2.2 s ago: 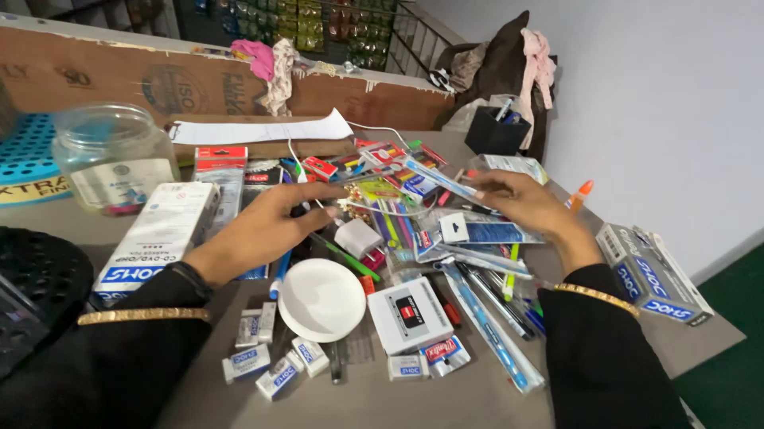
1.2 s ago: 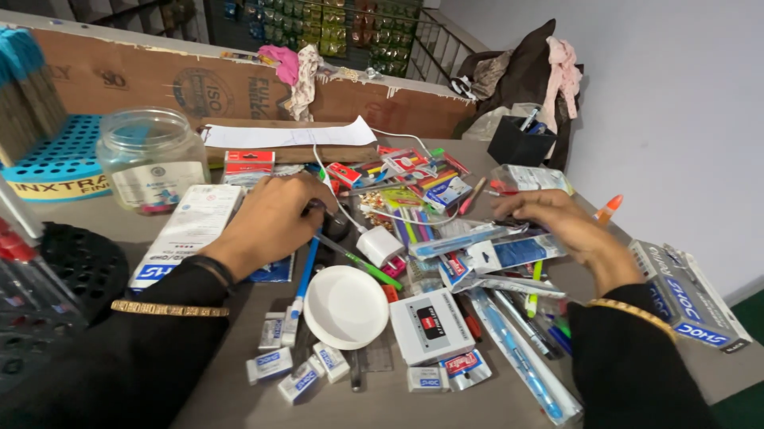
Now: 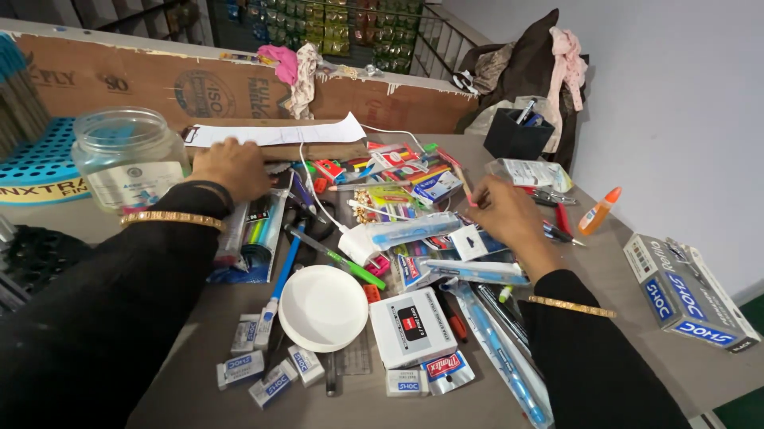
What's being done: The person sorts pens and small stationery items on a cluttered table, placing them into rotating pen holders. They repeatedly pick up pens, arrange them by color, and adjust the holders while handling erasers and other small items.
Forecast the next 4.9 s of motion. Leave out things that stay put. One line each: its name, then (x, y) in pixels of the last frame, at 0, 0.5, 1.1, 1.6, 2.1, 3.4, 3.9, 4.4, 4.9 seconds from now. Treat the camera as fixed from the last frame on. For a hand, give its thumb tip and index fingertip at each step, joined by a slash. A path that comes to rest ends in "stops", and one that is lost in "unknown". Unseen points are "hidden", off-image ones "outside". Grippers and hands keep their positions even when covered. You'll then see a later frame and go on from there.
pink-capped beige pen: (460, 178) (447, 162) (378, 170) (48, 37) outside outside (128, 34) (446, 17) (539, 62)
blue Inxtra pen holder with pens: (38, 161) (38, 161) (38, 161) (38, 161) (45, 166) outside outside (195, 132) (176, 125)
left hand: (273, 182)/(251, 159) (296, 212)/(296, 204) outside outside outside outside outside outside/(59, 81) outside
right hand: (468, 215)/(479, 202) (487, 178)/(486, 167) (429, 151)/(425, 159) outside (5, 8)/outside outside unknown

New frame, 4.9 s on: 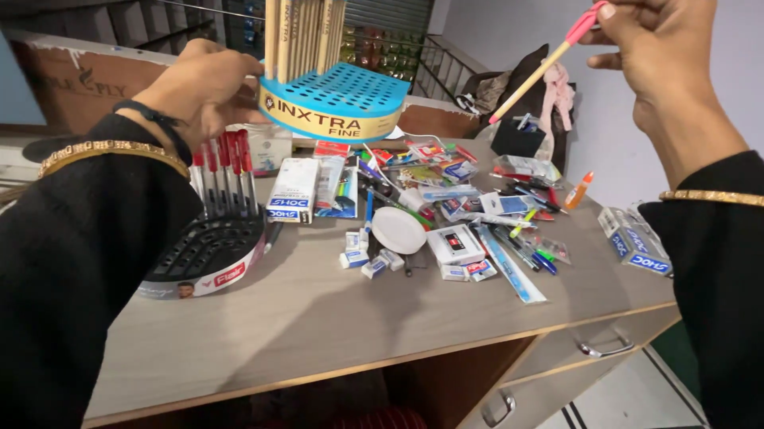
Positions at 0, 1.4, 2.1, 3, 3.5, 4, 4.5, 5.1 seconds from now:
pink-capped beige pen: (548, 63) (468, 137) (464, 134) (453, 148) (456, 152) (453, 150) (454, 146) (461, 20)
blue Inxtra pen holder with pens: (334, 101) (413, 209) (412, 209) (411, 210) (412, 212) (412, 211) (411, 210) (410, 101)
left hand: (250, 63)/(241, 68) (355, 190)/(352, 184) (357, 190)/(352, 184) (358, 190)/(356, 185) (358, 189)/(356, 185) (356, 190)/(355, 186) (356, 190)/(354, 186) (339, 64)/(336, 64)
right hand: (604, 4)/(601, 5) (495, 100)/(491, 94) (482, 94)/(477, 86) (462, 117)/(464, 116) (458, 124)/(477, 129) (460, 121)/(467, 118) (472, 107)/(478, 109) (453, 77)/(456, 86)

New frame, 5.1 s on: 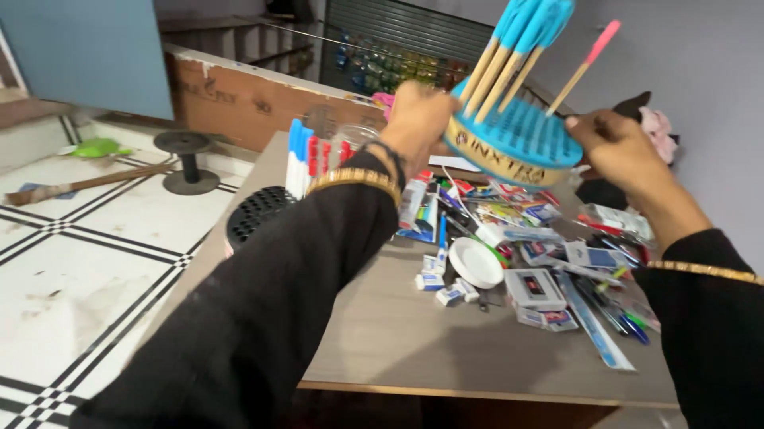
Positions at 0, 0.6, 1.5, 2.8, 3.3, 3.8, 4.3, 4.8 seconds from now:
pink-capped beige pen: (583, 68) (330, 18) (307, 109) (315, 104) stops
blue Inxtra pen holder with pens: (516, 141) (303, 84) (287, 156) stops
small packet of crayons: hidden hidden hidden hidden (546, 188) (546, 188) (563, 195) (565, 194)
left hand: (455, 100)/(450, 99) (243, 58)/(241, 61) (248, 145)/(247, 145) (488, 193)/(493, 190) (484, 207)/(490, 203) (493, 196)/(498, 187) (525, 200)/(523, 198) (586, 215)/(585, 215)
right hand: (568, 122)/(567, 131) (366, 49)/(367, 59) (361, 99)/(353, 113) (528, 203)/(521, 197) (539, 213)/(536, 194) (552, 216)/(554, 216) (571, 209)/(572, 209) (643, 242)/(636, 238)

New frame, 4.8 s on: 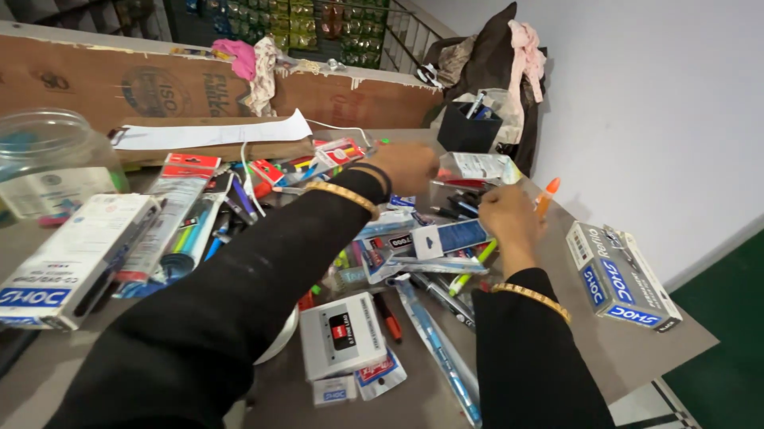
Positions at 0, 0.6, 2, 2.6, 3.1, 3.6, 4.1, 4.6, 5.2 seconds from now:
white round lid: (281, 336) (281, 336) (281, 336) hidden hidden hidden hidden outside hidden
blue-grey pen with black cap: hidden hidden hidden (475, 179) (437, 165) (405, 165) (381, 191) (290, 206) (305, 200)
dark pen with red barrel: hidden hidden hidden (469, 174) (421, 158) (391, 168) (356, 168) (166, 221) (187, 243)
blue-grey pen with dark cap: hidden hidden hidden (483, 176) (429, 164) (399, 169) (360, 172) (172, 231) (202, 249)
left hand: (425, 181)/(428, 179) (428, 208)/(434, 197) (380, 174)/(373, 173) (351, 188)/(351, 179) (414, 198)/(418, 200) (388, 192)/(392, 198) (330, 199)/(334, 182) (135, 258)/(138, 255) (212, 267)/(218, 252)
right hand: (493, 202)/(486, 196) (492, 198)/(483, 199) (449, 227)/(445, 215) (478, 151)/(467, 148) (446, 128)/(436, 125) (403, 149)/(389, 155) (388, 149)/(380, 168) (282, 219)/(295, 202) (294, 223)/(306, 188)

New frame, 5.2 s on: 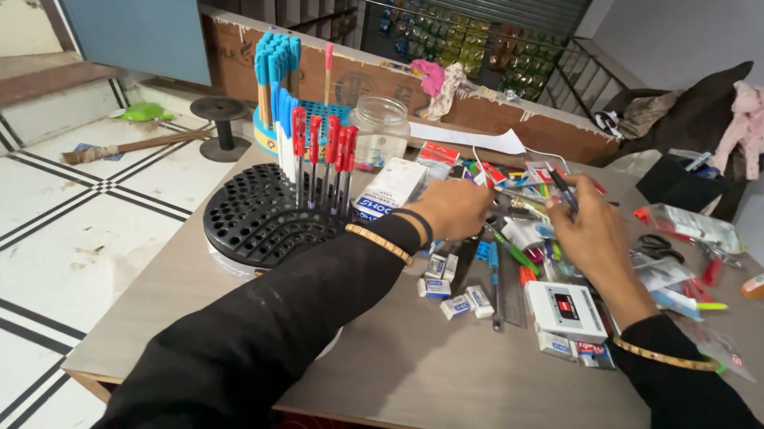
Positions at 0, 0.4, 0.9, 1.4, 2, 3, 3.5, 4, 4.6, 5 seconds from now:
white round lid: (328, 343) (328, 343) (328, 343) (328, 343) (295, 320) (329, 317) stops
blue-grey pen with black cap: (562, 191) (548, 190) (544, 175) (441, 266) (332, 338) (284, 230) (255, 216) (240, 200) stops
dark pen with red barrel: (483, 195) (487, 207) (490, 221) (490, 221) (490, 221) (490, 221) (490, 221) (483, 223) (474, 226) (441, 196)
blue-grey pen with dark cap: (487, 203) (490, 214) (493, 227) (493, 227) (493, 227) (493, 227) (493, 227) hidden hidden hidden
left hand: (477, 219)/(477, 211) (489, 219)/(498, 196) (480, 80)/(477, 76) (491, 132)/(487, 115) (375, 159)/(375, 140) (256, 199)/(255, 177) (256, 209)/(266, 199) (234, 195)/(243, 188) (284, 243)/(270, 225) (236, 200)/(233, 138)
right hand: (550, 205)/(563, 182) (544, 201)/(551, 184) (548, 199)/(553, 183) (456, 264)/(442, 241) (348, 337)/(322, 307) (294, 242)/(293, 223) (259, 200)/(268, 173) (282, 216)/(284, 151) (471, 234)/(465, 223) (440, 202)/(453, 154)

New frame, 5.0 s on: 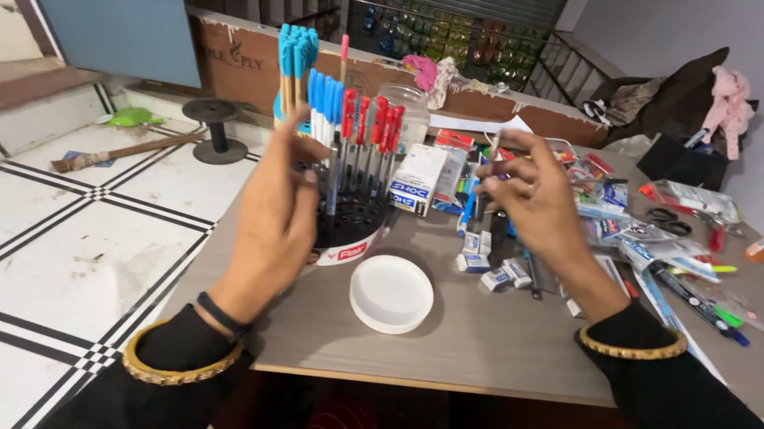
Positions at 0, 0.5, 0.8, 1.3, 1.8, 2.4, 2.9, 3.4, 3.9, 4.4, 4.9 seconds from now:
dark pen with red barrel: (488, 176) (339, 182) (330, 188) (324, 189) hidden hidden (325, 186) stops
blue-grey pen with dark cap: hidden hidden hidden hidden hidden (512, 192) (388, 174) (404, 150) (378, 164) (363, 171) (349, 169)
left hand: (305, 184)/(305, 123) (298, 200)/(319, 186) (301, 200)/(322, 187) (299, 200)/(317, 188) (347, 197)/(333, 189) (347, 201)/(343, 193) (321, 171)/(331, 188) (339, 197)/(332, 189) (335, 203)/(325, 205) (339, 203)/(328, 202) (340, 208)/(324, 199)
right hand: (484, 183)/(495, 138) (347, 183)/(355, 119) (339, 197)/(349, 136) (349, 202)/(334, 151) (477, 161)/(476, 150) (503, 200)/(499, 186) (402, 196)/(394, 178) (393, 159)/(380, 164) (362, 185)/(382, 112) (352, 195)/(364, 135) (346, 201)/(351, 126)

